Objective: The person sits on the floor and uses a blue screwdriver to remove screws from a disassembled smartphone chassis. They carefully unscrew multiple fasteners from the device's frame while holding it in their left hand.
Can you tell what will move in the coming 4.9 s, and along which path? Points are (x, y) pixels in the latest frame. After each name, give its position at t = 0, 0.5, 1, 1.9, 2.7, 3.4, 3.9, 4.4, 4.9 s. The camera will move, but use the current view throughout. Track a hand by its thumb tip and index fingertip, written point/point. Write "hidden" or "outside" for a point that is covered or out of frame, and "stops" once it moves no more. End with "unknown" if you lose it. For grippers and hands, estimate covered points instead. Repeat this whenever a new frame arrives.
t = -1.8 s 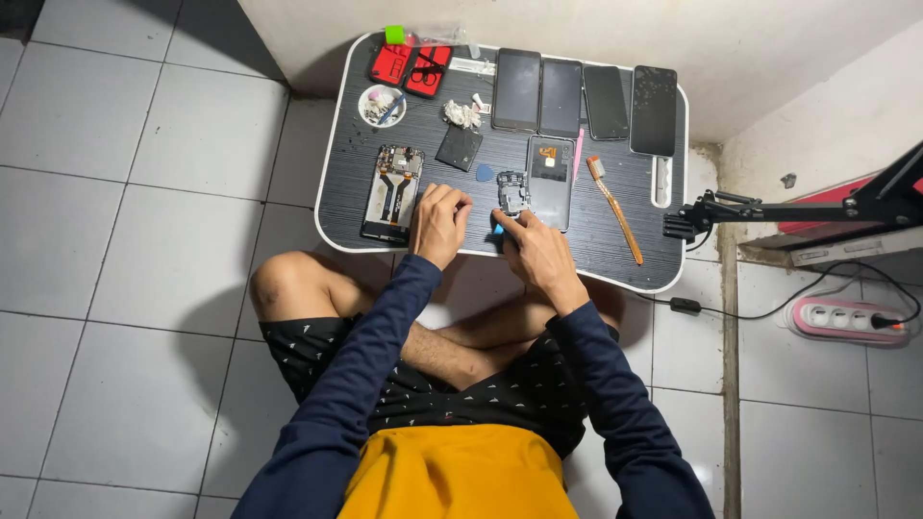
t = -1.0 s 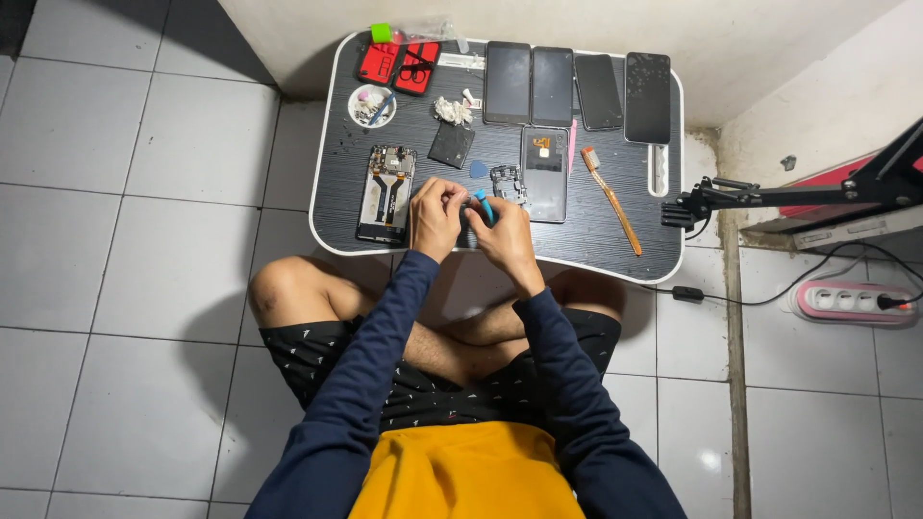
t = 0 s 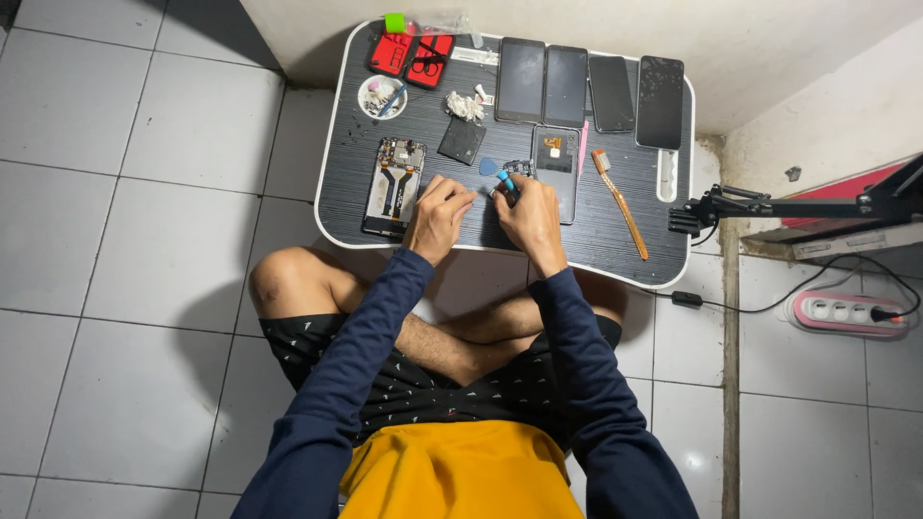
blue screwdriver: (509, 187) (555, 196) (557, 217) (525, 216) (536, 209) stops
opened smartphone chassis with exposed circuitry: (394, 186) (394, 186) (394, 186) (396, 183) (398, 161) (407, 161) (408, 163) stops
left hand: (470, 198)/(476, 198) (468, 197)/(473, 193) (484, 220)/(490, 215) (427, 192)/(368, 162) (392, 153)/(378, 136) (364, 153)/(376, 137) (363, 156)/(375, 138) (361, 162)/(377, 145) (359, 163)/(377, 146)
right hand: (498, 196)/(500, 194) (558, 167)/(530, 172) (589, 207)/(558, 200) (538, 214)/(527, 208) (555, 203)/(541, 201) stops

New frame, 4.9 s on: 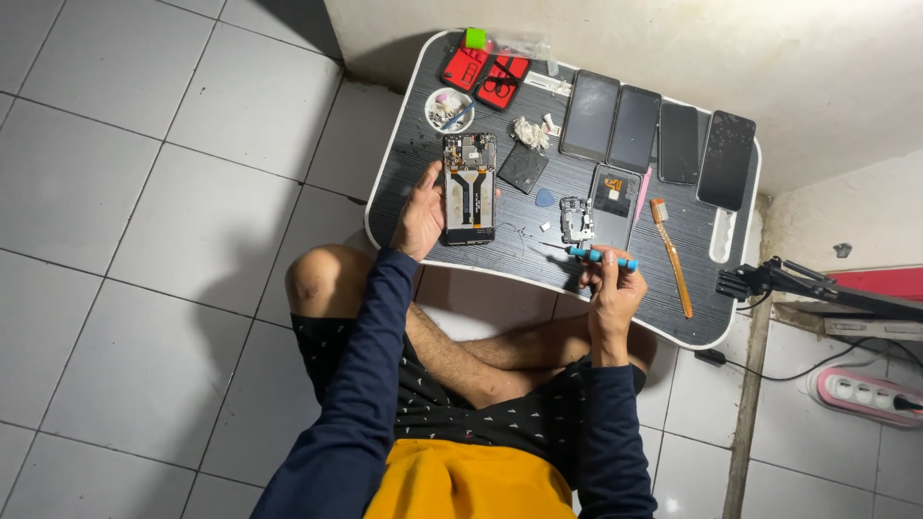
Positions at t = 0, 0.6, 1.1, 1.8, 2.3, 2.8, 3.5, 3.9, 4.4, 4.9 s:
blue screwdriver: (591, 255) (590, 255) (596, 266) (584, 253) (581, 253) (584, 257) (530, 249) stops
left hand: (420, 179)/(437, 163) (418, 179)/(438, 161) (421, 179)/(445, 160) (421, 176)/(445, 161) (425, 176)/(447, 162) (439, 169)/(453, 147) (435, 177)/(439, 150) (435, 180)/(454, 150) (468, 207)/(436, 160) (487, 235)/(431, 150)
right hand: (610, 251)/(596, 248) (608, 252)/(594, 248) (615, 254)/(597, 257) (596, 252)/(589, 248) (592, 252)/(586, 245) (600, 255)/(591, 250) (542, 241)/(536, 248) stops

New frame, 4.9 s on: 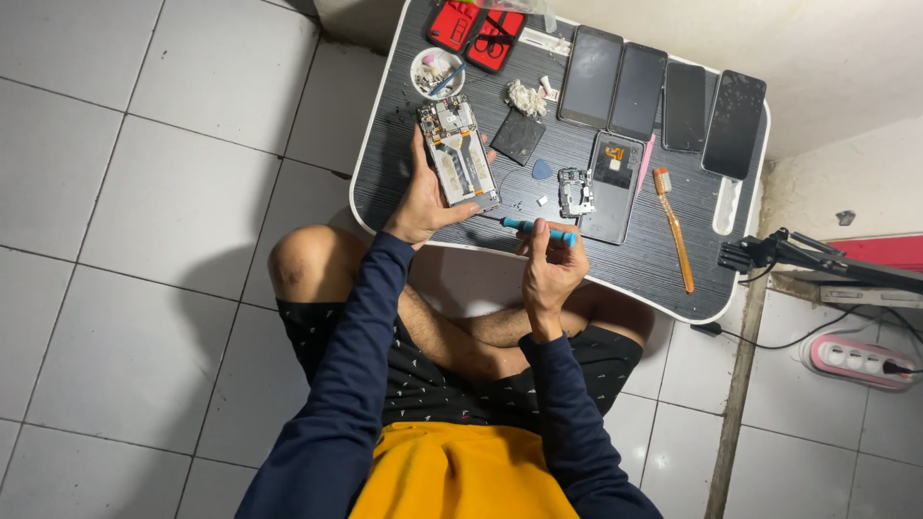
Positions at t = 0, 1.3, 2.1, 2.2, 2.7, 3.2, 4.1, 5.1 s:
blue screwdriver: (528, 228) (530, 227) (528, 228) (527, 228) (527, 229) (518, 231) (510, 229) (509, 231)
left hand: (481, 211)/(418, 119) (482, 207)/(411, 115) (483, 207)/(409, 114) (483, 206)/(410, 112) (481, 204)/(411, 112) (472, 178)/(425, 113) (470, 172)/(453, 122) (466, 173)/(453, 126)
right hand: (539, 219)/(533, 225) (543, 220)/(535, 225) (538, 222)/(532, 226) (537, 222)/(531, 226) (539, 224)/(532, 226) (525, 226)/(520, 228) (491, 224)/(508, 228) (499, 240)/(503, 223)

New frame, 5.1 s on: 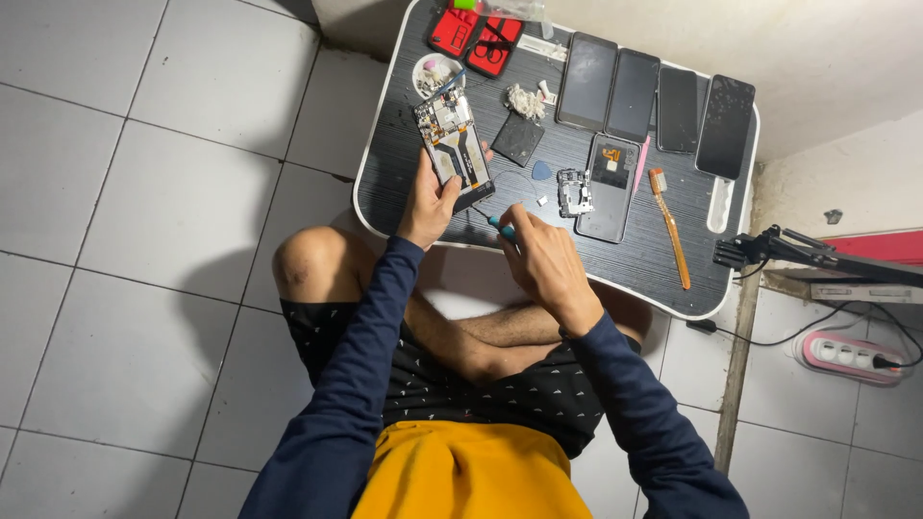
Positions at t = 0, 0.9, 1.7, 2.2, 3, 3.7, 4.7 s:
blue screwdriver: (509, 231) (511, 227) (511, 226) (513, 225) (510, 229) (579, 240) (566, 240)
right hand: (500, 240)/(503, 223) (497, 225)/(521, 234) (495, 228)/(512, 226) (498, 224)/(515, 226) (494, 231)/(510, 226) (573, 244)/(581, 234) (556, 238)/(561, 233)

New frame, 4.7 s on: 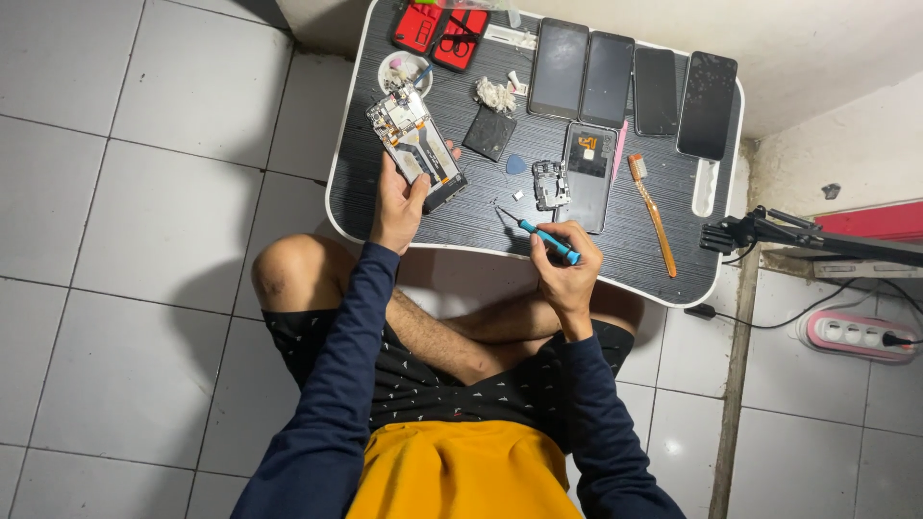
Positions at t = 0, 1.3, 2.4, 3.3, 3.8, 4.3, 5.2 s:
blue screwdriver: (541, 235) (510, 211) (508, 211) (497, 218) (493, 221) (494, 213) (494, 213)
left hand: (434, 174)/(406, 129) (431, 172)/(407, 124) (454, 195)/(409, 125) (441, 176)/(410, 133) (437, 179)/(405, 148) stops
right hand: (530, 233)/(535, 228) (504, 210)/(506, 203) (503, 209)/(506, 204) (485, 216)/(488, 210) (485, 227)/(485, 216) (481, 211)/(503, 222) (484, 218)/(492, 211)

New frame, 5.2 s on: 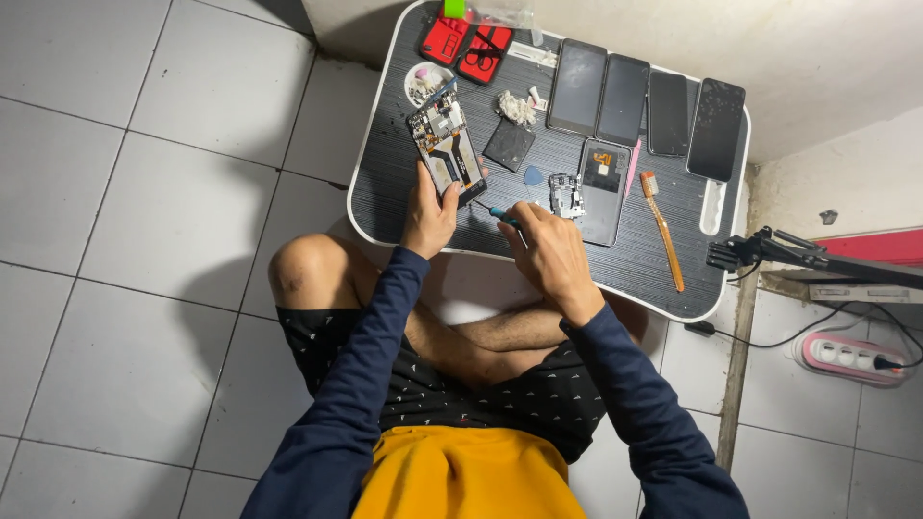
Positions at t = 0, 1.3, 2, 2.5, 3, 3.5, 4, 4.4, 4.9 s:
blue screwdriver: (512, 221) (510, 223) (573, 235) (562, 229) (559, 227) (562, 228) (570, 228) (567, 228) (563, 233)
opened smartphone chassis with exposed circuitry: (447, 148) (448, 145) (443, 153) (438, 148) (438, 148) (439, 150) (436, 149) (438, 149) (479, 158)
left hand: (453, 187)/(422, 157) (456, 183)/(430, 151) (460, 180)/(433, 134) (453, 177)/(422, 128) (453, 178)/(425, 127) (453, 177)/(426, 127) (454, 178)/(426, 128) (456, 179)/(426, 128) (503, 194)/(466, 137)
right hand: (502, 225)/(510, 218) (496, 225)/(502, 224) (579, 232)/(579, 228) (569, 225)/(565, 221) (565, 225)/(562, 221) (574, 224)/(567, 220) (579, 223)/(572, 224) (573, 226)/(569, 221) (566, 233)/(564, 225)

